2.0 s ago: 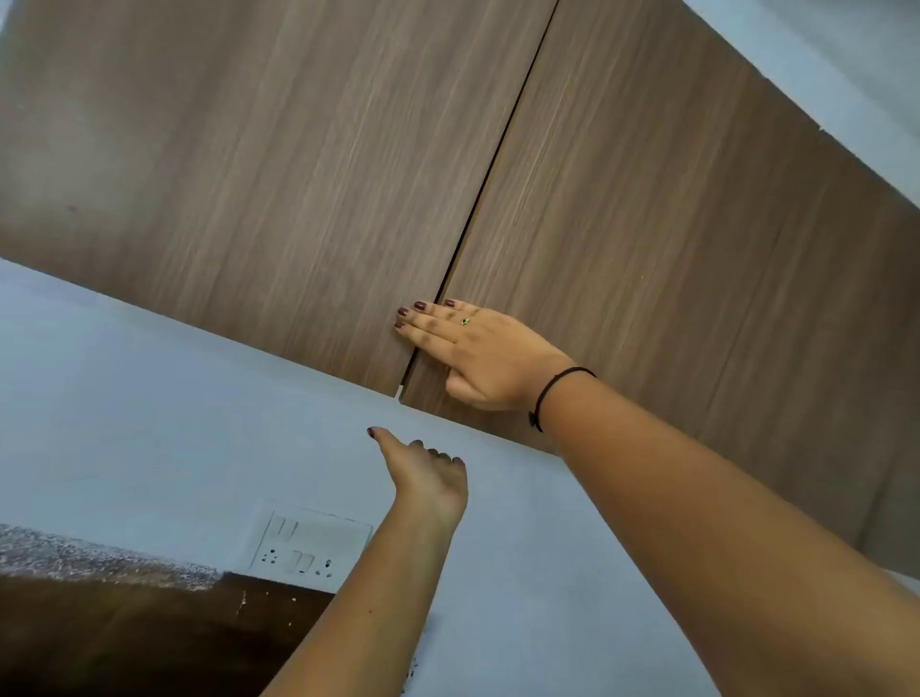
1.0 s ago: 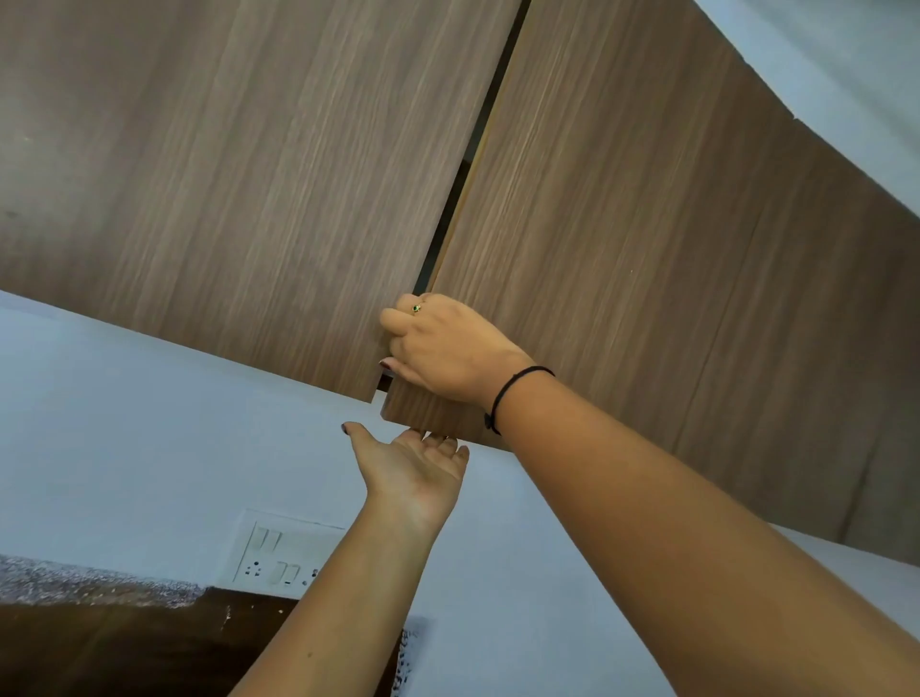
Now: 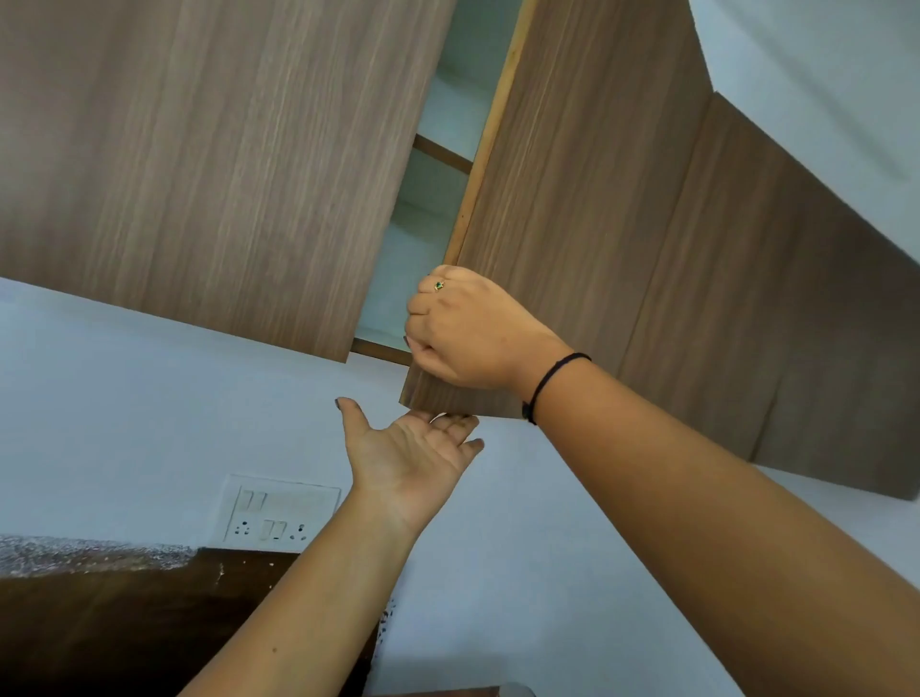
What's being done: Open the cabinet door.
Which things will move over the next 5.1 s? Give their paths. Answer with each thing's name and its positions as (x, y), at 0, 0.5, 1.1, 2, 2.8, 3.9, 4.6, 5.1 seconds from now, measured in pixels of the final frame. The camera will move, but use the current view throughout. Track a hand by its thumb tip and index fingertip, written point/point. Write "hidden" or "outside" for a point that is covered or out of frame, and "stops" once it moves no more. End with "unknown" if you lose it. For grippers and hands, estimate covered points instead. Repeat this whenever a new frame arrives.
wood-grain cabinet door: (582, 201) (640, 210) (687, 221) (780, 249) (818, 275) (852, 286) (856, 289) (642, 320)
left hand: (355, 379)/(452, 401) (410, 401)/(506, 422) (464, 416)/(574, 450) (571, 429)/(678, 507) (657, 457)/(754, 545) (793, 487)/(905, 569) (805, 500)/(880, 573) (692, 483)/(739, 534)
right hand: (408, 323)/(437, 340) (478, 349)/(502, 363) (557, 373)/(577, 387) (710, 437)/(718, 440) (828, 484)/(814, 459) outside outside (864, 560)/(824, 497)

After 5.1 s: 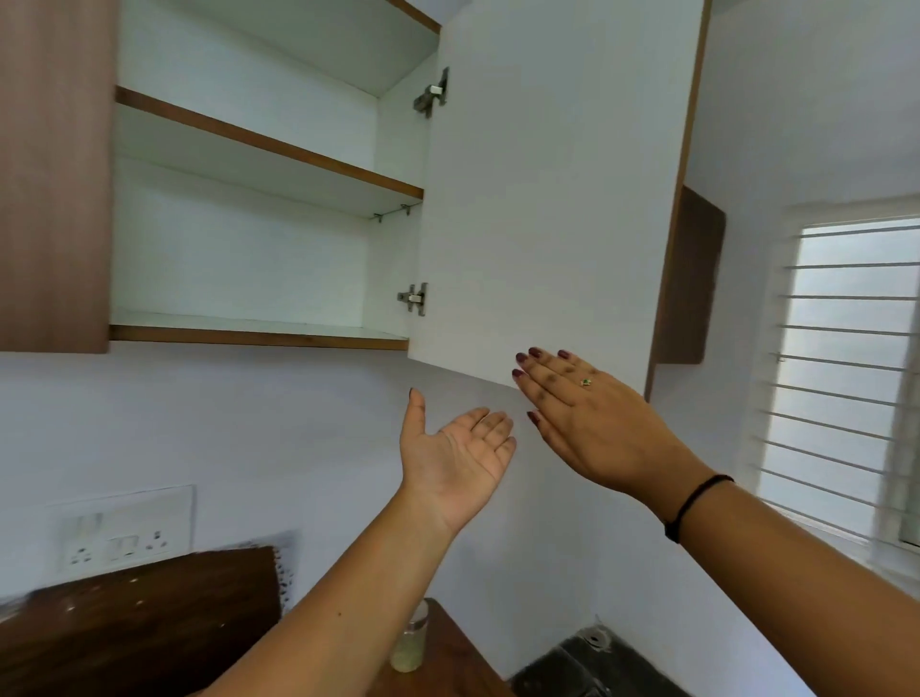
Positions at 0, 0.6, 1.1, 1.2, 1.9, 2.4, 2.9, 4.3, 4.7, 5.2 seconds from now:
wood-grain cabinet door: (55, 172) (55, 172) (55, 172) (55, 172) outside outside outside outside outside outside
left hand: (427, 383)/(488, 414) (235, 325)/(302, 360) (24, 238)/(129, 294) (3, 218)/(107, 279) (107, 292)/(111, 256) (116, 287)/(130, 273) (116, 281)/(115, 268) (39, 284)/(55, 278) outside/(23, 276) outside
right hand: (534, 406)/(524, 368) (399, 407)/(391, 369) (187, 411)/(192, 372) (154, 397)/(166, 353) (131, 383)/(118, 369) (132, 377)/(109, 361) (112, 372)/(81, 358) (39, 400)/outside (21, 407)/outside outside

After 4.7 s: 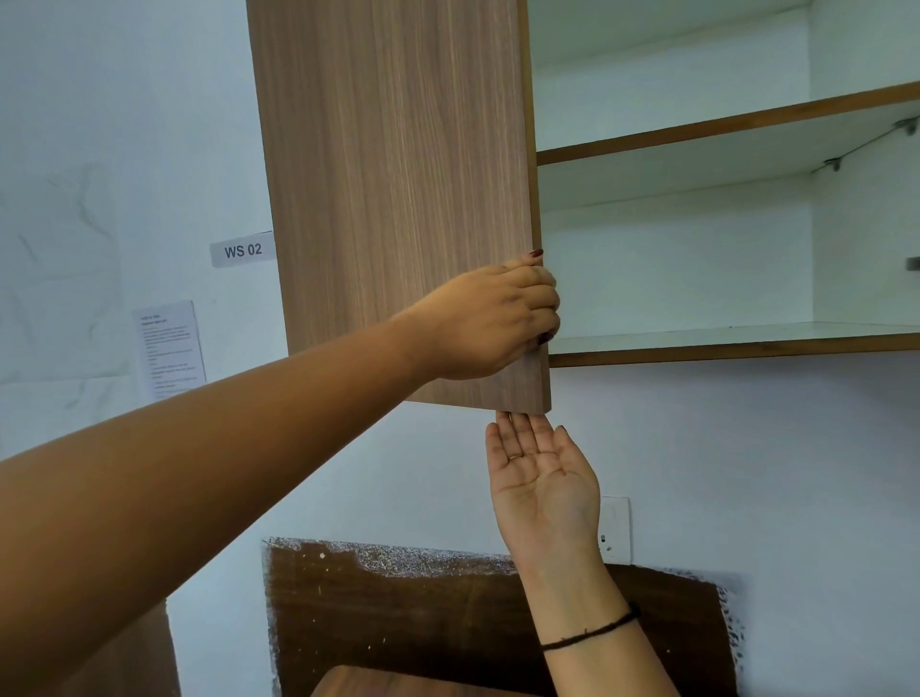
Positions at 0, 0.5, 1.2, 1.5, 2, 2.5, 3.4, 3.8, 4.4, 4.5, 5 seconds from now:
wood-grain cabinet door: (402, 187) (371, 229) (310, 189) (267, 182) (184, 176) (94, 185) outside outside outside outside outside
left hand: (537, 331)/(540, 323) (502, 340)/(515, 322) (426, 352)/(450, 337) (379, 357)/(407, 340) (268, 371)/(296, 355) (102, 400)/(160, 354) outside outside outside outside outside/(22, 531)
right hand: (551, 431)/(523, 411) (524, 435)/(491, 421) (464, 464)/(426, 441) (429, 478)/(385, 452) (344, 498)/(302, 470) (237, 517)/(198, 490) (5, 546)/outside outside outside outside (176, 542)/(134, 509)

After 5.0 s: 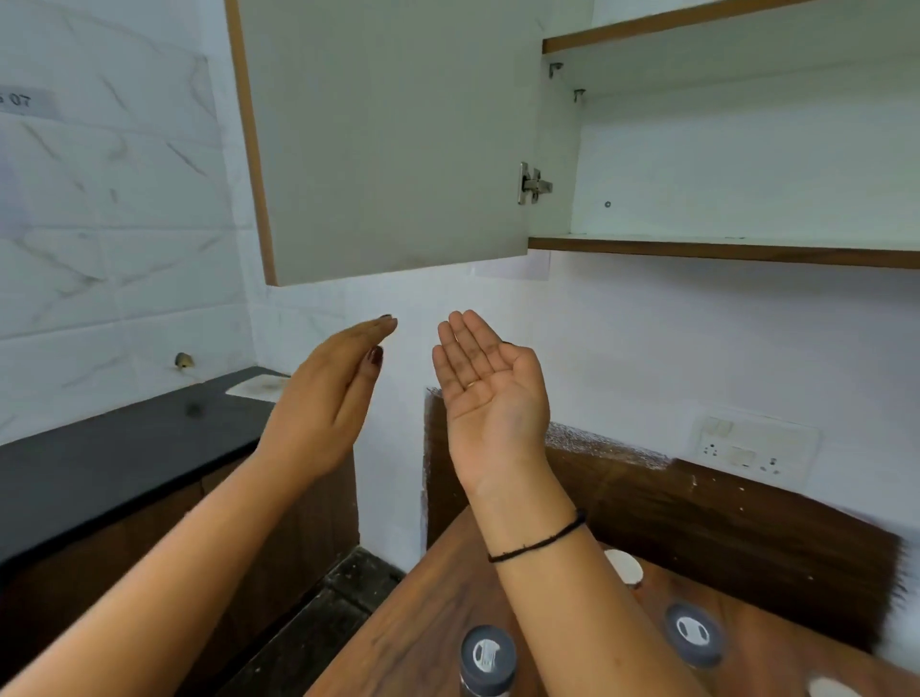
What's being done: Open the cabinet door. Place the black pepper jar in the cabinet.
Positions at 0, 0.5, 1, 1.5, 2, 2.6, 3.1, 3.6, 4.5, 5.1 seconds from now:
black pepper jar with grey lid: (487, 665) (487, 665) (487, 665) (487, 665) (487, 665) (490, 647) (487, 659) (495, 663) (546, 567) (608, 511)
left hand: (374, 350)/(392, 315) (482, 443)/(492, 419) (513, 507)/(528, 497) (514, 553)/(536, 545) (499, 549)/(520, 547) (500, 658)/(478, 615) (507, 692)/(472, 632) (511, 695)/(485, 647) (545, 571)/(536, 564) (599, 502)/(591, 500)
right hand: (500, 346)/(465, 316) (571, 421)/(536, 404) (621, 494)/(587, 483) (611, 529)/(580, 525) (577, 540)/(549, 538) (513, 640)/(507, 595) (515, 694)/(515, 627) outside/(522, 645) (558, 605)/(572, 577) (621, 545)/(637, 519)

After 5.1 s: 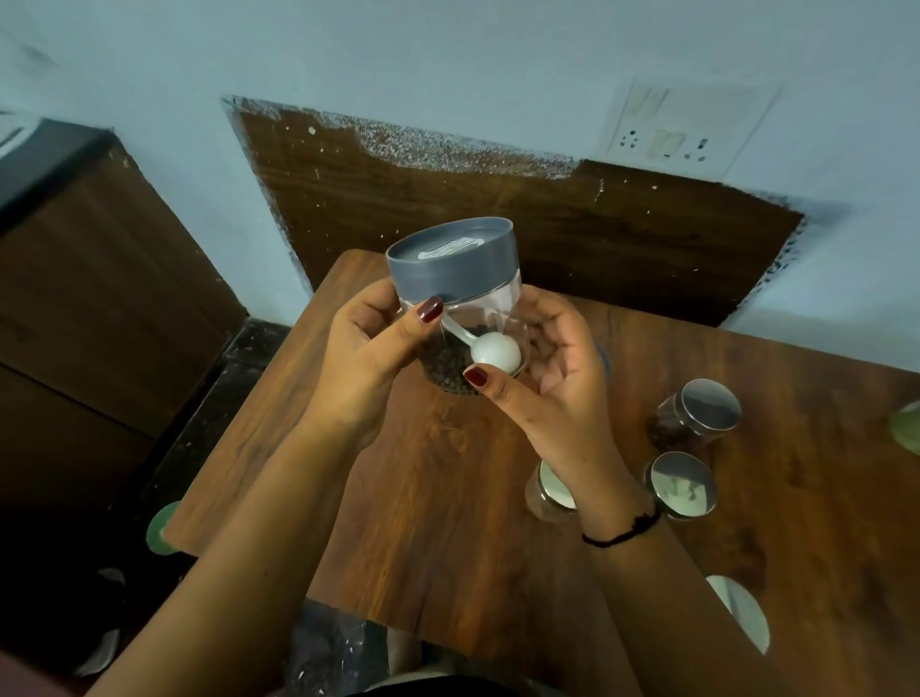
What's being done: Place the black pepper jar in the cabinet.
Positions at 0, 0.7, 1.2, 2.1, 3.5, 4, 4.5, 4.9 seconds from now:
black pepper jar with grey lid: (463, 305) (621, 248) (700, 245) (845, 160) (759, 179) (761, 139) (767, 142) (754, 147)
left hand: (443, 295)/(446, 274) (564, 231)/(565, 250) (661, 206)/(630, 259) (626, 152)/(761, 174) unknown
right hand: (487, 356)/(520, 290) (616, 336)/(660, 226) (665, 328)/(692, 231) (878, 254)/(776, 174) (775, 333)/(694, 230) (733, 312)/(741, 194) (730, 350)/(718, 216) (765, 344)/(720, 210)

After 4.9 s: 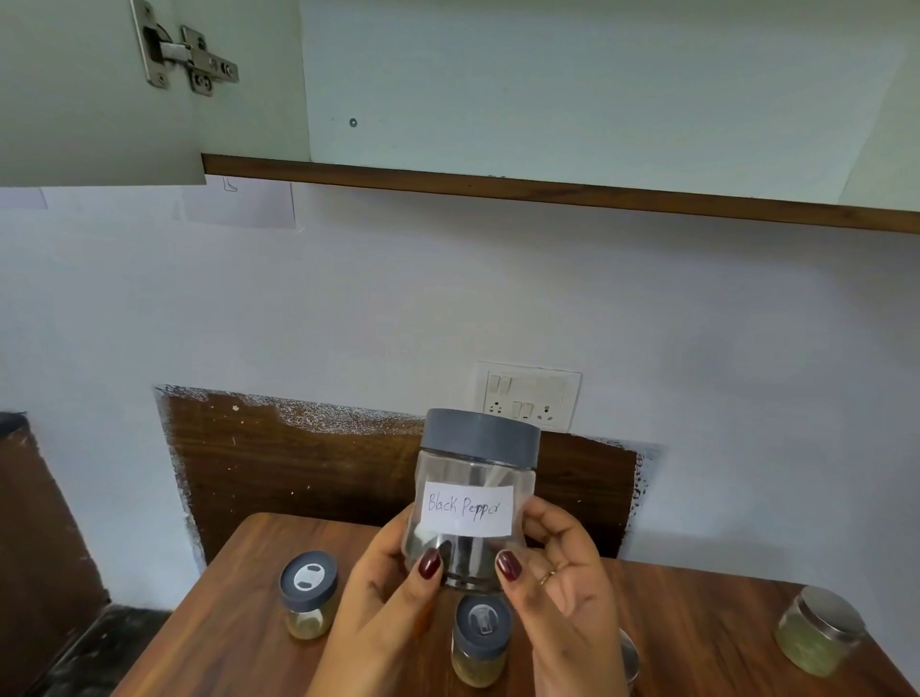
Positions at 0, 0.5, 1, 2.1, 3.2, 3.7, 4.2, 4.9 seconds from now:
black pepper jar with grey lid: (473, 499) (462, 502) (428, 475) (285, 160) (273, 95) stops
left hand: (508, 623)/(485, 534) (489, 642)/(467, 517) (438, 574)/(413, 483) (258, 218)/(231, 154) (259, 134)/(247, 90) (262, 127)/(249, 105) (253, 139)/(234, 89) (241, 154)/(240, 120)
right hand: (479, 633)/(499, 508) (461, 616)/(499, 498) (421, 606)/(466, 474) (289, 228)/(344, 161) (267, 125)/(317, 112) (278, 135)/(315, 129) (287, 131)/(321, 125) (314, 146)/(305, 136)

